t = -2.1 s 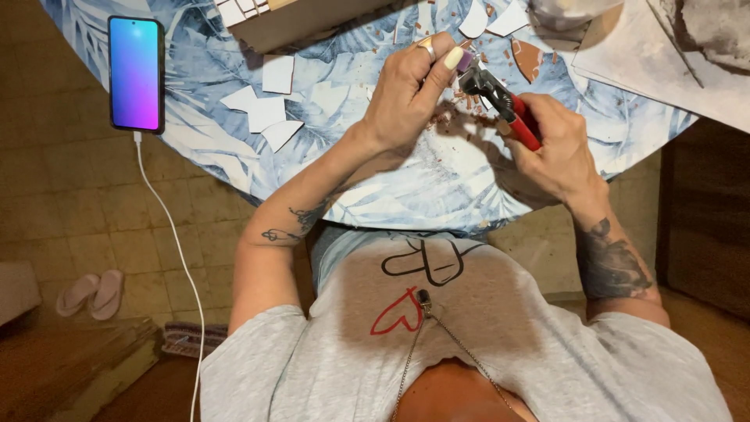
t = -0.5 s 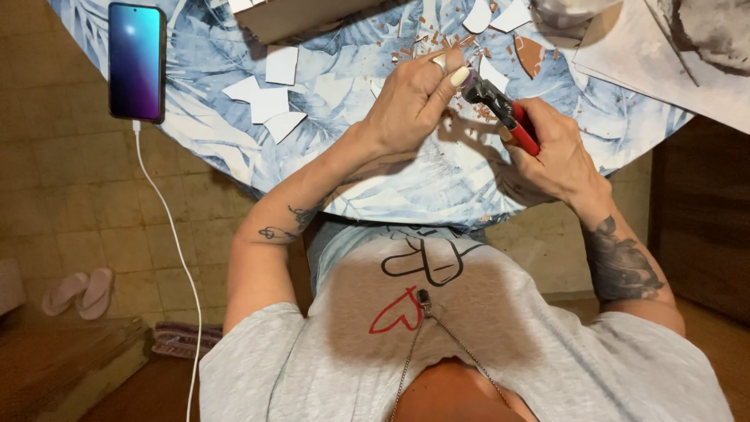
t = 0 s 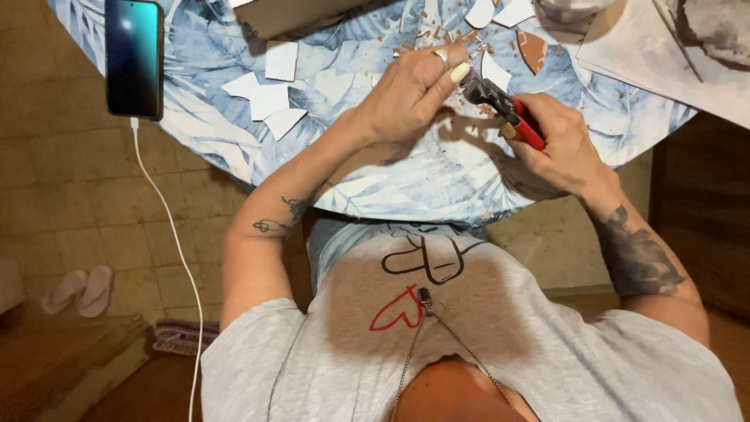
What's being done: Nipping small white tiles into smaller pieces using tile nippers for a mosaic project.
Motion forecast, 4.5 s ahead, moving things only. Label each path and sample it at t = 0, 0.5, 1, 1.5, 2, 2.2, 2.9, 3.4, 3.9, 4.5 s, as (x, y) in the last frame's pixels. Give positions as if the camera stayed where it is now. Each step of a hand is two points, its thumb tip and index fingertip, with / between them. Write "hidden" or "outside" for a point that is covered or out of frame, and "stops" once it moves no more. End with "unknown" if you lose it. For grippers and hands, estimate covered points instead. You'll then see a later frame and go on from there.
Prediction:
red-handled tile nippers: (505, 107) (508, 106) (509, 113) (512, 114) (510, 114) (507, 91) (470, 42) (473, 56) (477, 58) (475, 62)
small purple tile piece: (468, 77) (469, 84) (472, 89) (471, 92) (470, 95) (471, 62) (420, 38) (431, 46) (435, 54) (431, 62)
left hand: (459, 70)/(449, 93) (468, 76)/(446, 87) (475, 80)/(452, 96) (475, 85)/(445, 94) (473, 92)/(436, 92) (466, 57)/(445, 70) (411, 29)/(405, 51) (422, 45)/(407, 68) (427, 47)/(410, 73) (427, 56)/(413, 69)
right hand: (515, 135)/(512, 105) (522, 135)/(520, 91) (525, 134)/(524, 123) (529, 138)/(524, 106) (523, 136)/(521, 112) (520, 119)/(512, 87) (502, 59)/(486, 34) (498, 79)/(484, 50) (504, 74)/(483, 48) (502, 80)/(475, 36)

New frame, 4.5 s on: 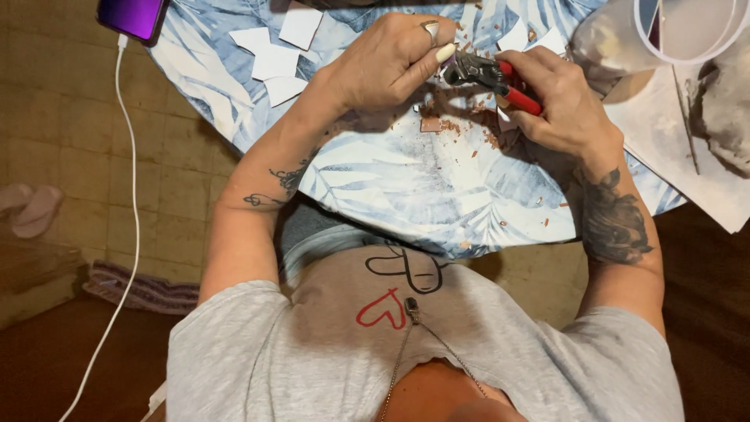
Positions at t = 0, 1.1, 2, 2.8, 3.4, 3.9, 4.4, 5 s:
left hand: (448, 52)/(429, 62) (435, 49)/(428, 62) (430, 62)/(420, 63) (445, 43)/(434, 61) (444, 48)/(433, 57) (443, 39)/(434, 57) (444, 39)/(422, 63) (438, 47)/(433, 57)
right hand: (514, 106)/(501, 53) (516, 104)/(505, 68) (514, 108)/(497, 55) (517, 95)/(518, 86) (512, 102)/(501, 57) stops

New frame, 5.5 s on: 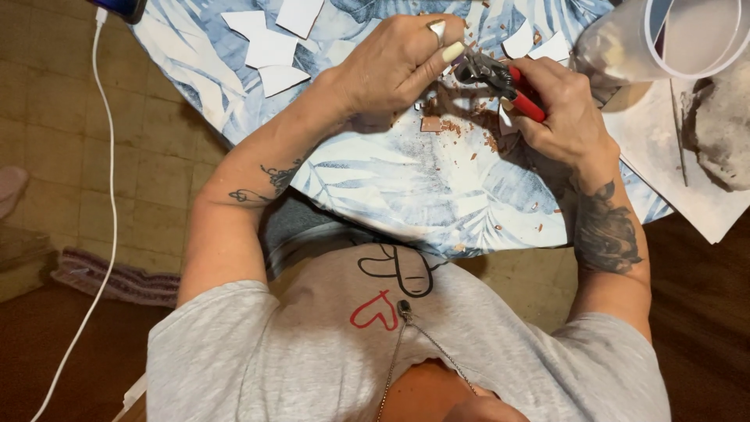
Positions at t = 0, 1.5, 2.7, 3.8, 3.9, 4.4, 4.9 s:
left hand: (456, 51)/(441, 58) (454, 52)/(441, 57) (450, 55)/(438, 62) (447, 55)/(434, 61) (440, 58)/(431, 58) (455, 48)/(439, 57) (453, 48)/(428, 67)

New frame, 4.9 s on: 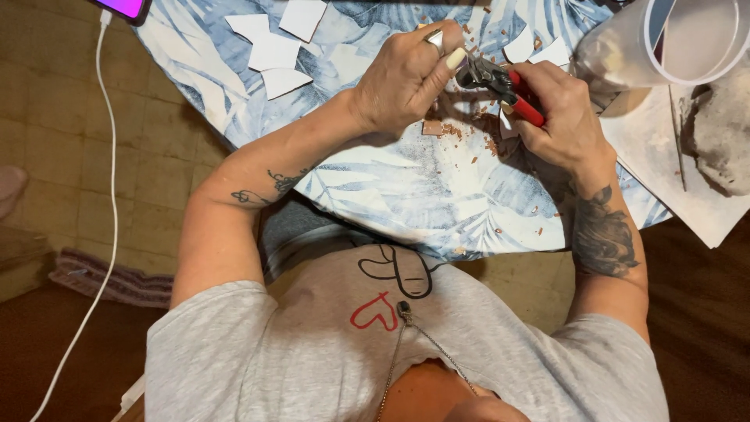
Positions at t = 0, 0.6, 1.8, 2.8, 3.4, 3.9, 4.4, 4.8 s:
red-handled tile nippers: (502, 86) (503, 89) (501, 85) (501, 92) (501, 95) (498, 97) (496, 103) (507, 86)
small purple tile piece: (462, 62) (459, 66) (459, 64) (457, 75) (455, 78) (450, 84) (448, 91) (460, 62)
left hand: (457, 54)/(431, 72) (452, 61)/(441, 69) (455, 54)/(433, 70) (451, 67)/(434, 72) (452, 68)/(433, 74) (447, 78)/(428, 80) (437, 83)/(434, 85) (457, 54)/(448, 67)
right hand: (520, 117)/(509, 72) (522, 115)/(511, 73) (519, 119)/(506, 71) (523, 117)/(508, 68) (511, 112)/(508, 94) (520, 120)/(504, 72) (521, 126)/(505, 81) (526, 117)/(515, 69)

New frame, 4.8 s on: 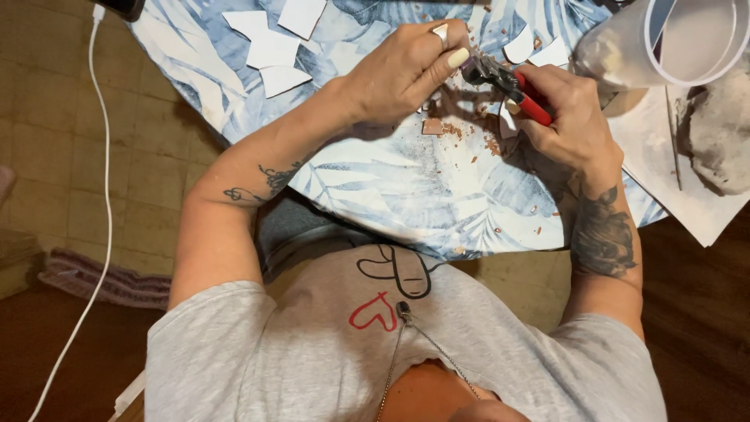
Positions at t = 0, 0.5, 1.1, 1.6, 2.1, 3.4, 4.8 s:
red-handled tile nippers: (509, 86) (508, 90) (501, 93) (502, 92) (538, 94) (502, 85) outside
small purple tile piece: (466, 61) (464, 67) (458, 79) (457, 76) (484, 32) (482, 10) hidden
left hand: (464, 54)/(454, 66) (460, 61)/(441, 74) (444, 73)/(436, 71) (437, 71)/(434, 73) (483, 24)/(464, 20) (463, 11)/outside outside
right hand: (528, 116)/(517, 68) (527, 108)/(522, 96) (524, 118)/(509, 73) (522, 107)/(518, 99) (547, 129)/(547, 98) (484, 138)/(543, 78) (417, 16)/outside

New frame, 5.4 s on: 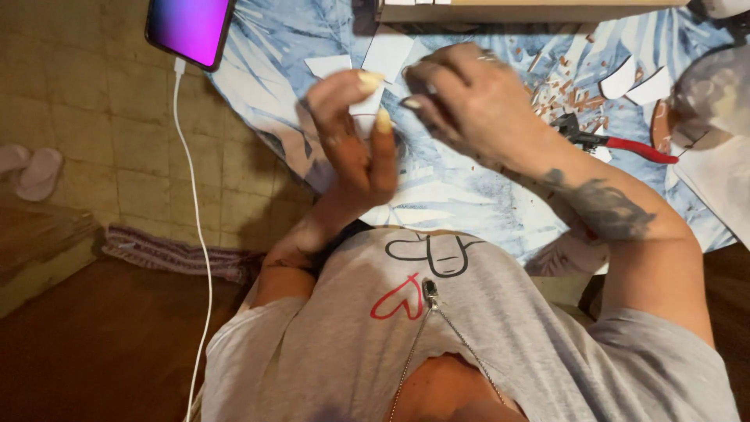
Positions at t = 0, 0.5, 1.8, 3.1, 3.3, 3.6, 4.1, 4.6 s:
red-handled tile nippers: (592, 147) (592, 147) (592, 147) (592, 147) (592, 147) (592, 147) (592, 147) (634, 215)
left hand: (381, 116)/(369, 87) (398, 132)/(400, 115) (407, 133)/(408, 113) (410, 135)/(411, 112) (413, 136)/(423, 110) (439, 114)/(520, 142) (452, 171)/(530, 163) (472, 220)/(479, 198)
right hand: (414, 96)/(418, 69) (477, 54)/(470, 35) outside outside (480, 60)/outside (426, 236)/(407, 169) (451, 253)/(452, 185) (601, 201)/(606, 205)

